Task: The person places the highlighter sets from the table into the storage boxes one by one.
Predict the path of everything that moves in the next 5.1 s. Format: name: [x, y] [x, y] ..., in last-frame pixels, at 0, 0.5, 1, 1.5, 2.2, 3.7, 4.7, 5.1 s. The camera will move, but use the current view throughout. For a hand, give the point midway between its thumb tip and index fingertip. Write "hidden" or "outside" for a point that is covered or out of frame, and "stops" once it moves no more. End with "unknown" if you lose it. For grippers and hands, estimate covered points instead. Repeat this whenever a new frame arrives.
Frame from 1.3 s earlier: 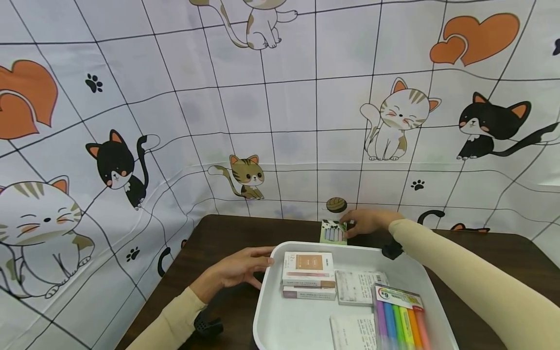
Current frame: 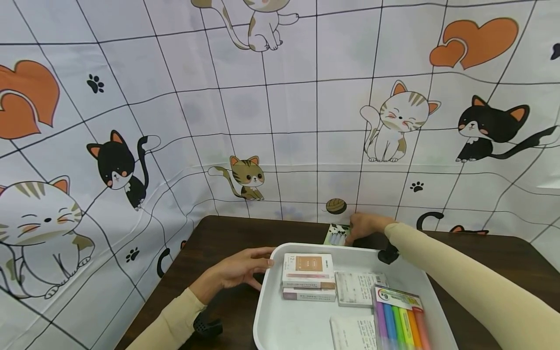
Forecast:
green cow-print highlighter pack: [336, 237] [340, 238] [345, 239] [350, 239] [354, 238] [356, 226] [320, 317] [317, 329]
right hand: [345, 238] [346, 236] [351, 238] [355, 239] [356, 233] [359, 209] [323, 288] [321, 303]

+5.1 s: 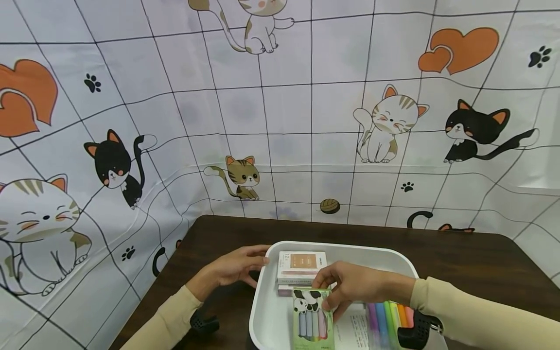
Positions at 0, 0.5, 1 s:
right hand: [316, 299] [313, 300] [327, 278]

